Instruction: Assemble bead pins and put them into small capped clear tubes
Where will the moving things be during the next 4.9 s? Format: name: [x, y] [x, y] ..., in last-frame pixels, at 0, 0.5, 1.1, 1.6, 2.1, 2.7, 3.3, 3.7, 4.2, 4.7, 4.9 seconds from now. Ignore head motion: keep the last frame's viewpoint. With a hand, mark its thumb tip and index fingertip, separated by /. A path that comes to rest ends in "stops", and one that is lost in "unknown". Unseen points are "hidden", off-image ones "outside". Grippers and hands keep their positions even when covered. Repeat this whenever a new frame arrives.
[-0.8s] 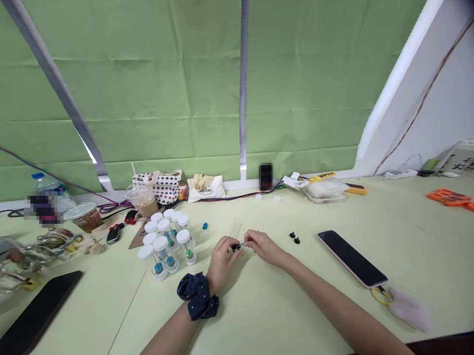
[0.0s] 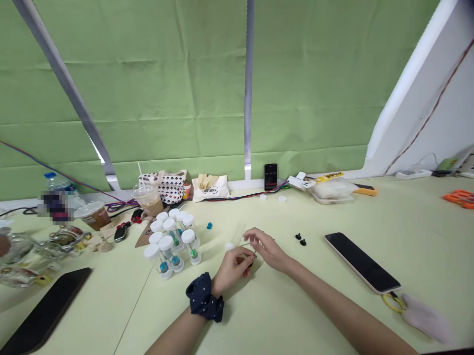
small black bead piece: [243, 252] [233, 241] [235, 240] [242, 243] [244, 245] [240, 243] [235, 241] stops
thin metal pin: [245, 245] [230, 228] [232, 225] [235, 230] [237, 232] [233, 229] [228, 228] stops
left hand: [254, 255]/[256, 259] [233, 237]/[235, 238] [232, 236]/[237, 234] [239, 242]/[243, 238] [241, 244]/[245, 240] [239, 241]/[241, 238] [234, 239]/[236, 236] stops
right hand: [254, 239]/[247, 238] [247, 255]/[247, 257] [246, 253]/[249, 257] [251, 241]/[251, 244] [256, 243]/[251, 240] [257, 245]/[254, 248] [245, 244]/[244, 245] [253, 235]/[250, 237] [259, 246]/[255, 249] stops

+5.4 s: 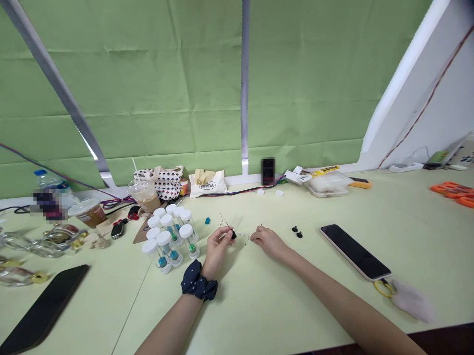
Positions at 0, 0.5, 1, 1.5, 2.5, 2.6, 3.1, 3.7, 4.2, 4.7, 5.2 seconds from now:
thin metal pin: [226, 222] [227, 222] [228, 222] [228, 223] [229, 223] [229, 223] [229, 223] [229, 222] [235, 224] [237, 225] [232, 222]
left hand: [232, 233]/[233, 230] [234, 233]/[235, 230] [234, 234]/[236, 230] [234, 234]/[236, 230] [234, 234]/[236, 230] [234, 234]/[236, 230] [234, 234]/[236, 230] [234, 234]/[236, 230] [237, 237]/[242, 233] [241, 242]/[240, 237] [237, 240]/[236, 234]
right hand: [256, 239]/[250, 243] [255, 238]/[251, 244] [261, 235]/[257, 241] [262, 243]/[260, 249] [260, 249]/[261, 250] [260, 249]/[260, 250] [260, 248]/[261, 250] [258, 243]/[257, 248] [249, 236]/[246, 238] [247, 238]/[244, 241] [243, 235]/[240, 236]

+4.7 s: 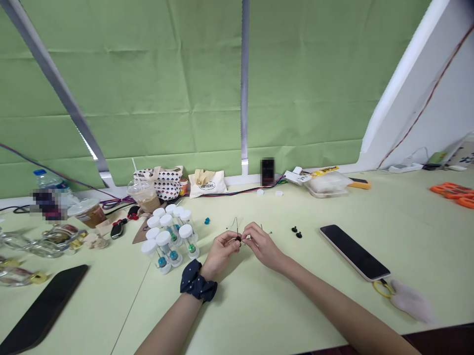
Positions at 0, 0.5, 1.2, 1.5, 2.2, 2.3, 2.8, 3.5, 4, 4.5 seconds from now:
small black bead piece: [238, 239] [236, 235] [230, 234] [232, 235] [236, 238] [236, 237] [237, 239] [236, 239] [237, 236] [238, 234]
right hand: [246, 239]/[243, 241] [242, 235]/[239, 237] [236, 232]/[236, 235] [239, 233]/[238, 237] [244, 233]/[241, 238] [244, 233]/[241, 239] [243, 233]/[244, 241] [246, 232]/[244, 238] [246, 233]/[243, 237] [248, 236]/[242, 238]

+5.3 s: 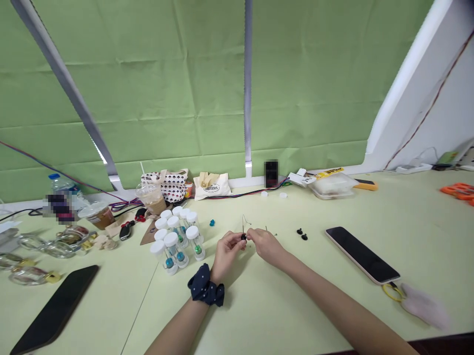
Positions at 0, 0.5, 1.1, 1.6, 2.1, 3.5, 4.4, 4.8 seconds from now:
thin metal pin: [243, 225] [242, 226] [242, 228] [237, 224] [238, 226] [233, 222] stops
right hand: [256, 239]/[249, 242] [253, 237]/[249, 243] [251, 232]/[250, 240] [251, 231]/[251, 236] [251, 230]/[255, 238] [253, 227]/[252, 228] stops

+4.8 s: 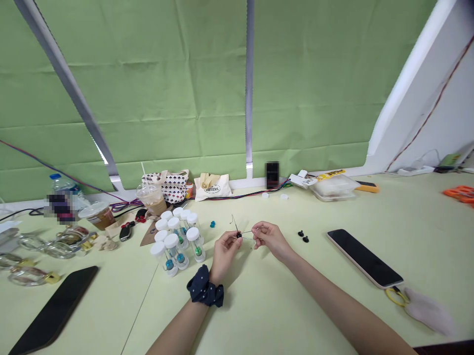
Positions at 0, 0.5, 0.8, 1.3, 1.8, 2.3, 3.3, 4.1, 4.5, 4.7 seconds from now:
small black bead piece: [238, 235] [242, 237] [238, 234] [238, 234] [241, 237] [241, 234] [247, 241] [267, 215] [257, 225] [257, 226]
thin metal pin: [235, 223] [240, 225] [235, 223] [234, 222] [238, 223] [240, 221] [252, 232] [276, 212] [264, 217] [264, 218]
small L-shaped metal key: [247, 233] [249, 235] [246, 233] [246, 235] [250, 236] [249, 232] [265, 257] stops
left hand: [242, 240]/[242, 234] [244, 242]/[245, 236] [242, 239]/[242, 234] [241, 237]/[242, 233] [243, 240]/[245, 235] [244, 239]/[244, 233] [250, 245]/[252, 238] [239, 242]/[240, 233] stops
right hand: [255, 230]/[253, 231] [256, 228]/[255, 229] [253, 231]/[253, 233] [253, 233]/[251, 232] [255, 231]/[256, 240] [258, 229]/[254, 235] [255, 230]/[251, 228] [280, 209]/[278, 209] [269, 215]/[266, 217] [269, 216]/[266, 215]

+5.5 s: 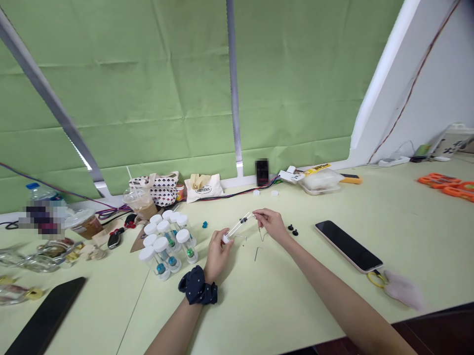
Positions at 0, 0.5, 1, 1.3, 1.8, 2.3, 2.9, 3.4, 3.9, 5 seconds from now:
small black bead piece: [243, 220] [243, 222] [246, 227] [245, 229] [239, 230] [233, 235] [229, 235] [218, 232] [216, 235] hidden
clear tube with white cap: [236, 228] [235, 229] [240, 232] [242, 231] [239, 229] [237, 228] [238, 227] [220, 222] [215, 224] hidden
left hand: [232, 239]/[231, 230] [230, 239]/[230, 230] [234, 242]/[235, 232] [237, 242]/[237, 232] [236, 241]/[237, 232] [231, 237]/[235, 230] [232, 238]/[234, 228] [223, 234]/[217, 226] [222, 238]/[215, 230] unknown
right hand: [257, 215]/[253, 215] [258, 214]/[255, 216] [257, 215]/[257, 219] [256, 214]/[259, 213] [256, 218]/[252, 213] [253, 218]/[248, 223] [256, 228]/[248, 222] [259, 225]/[256, 226] [266, 219]/[262, 219] [256, 211]/[251, 214]

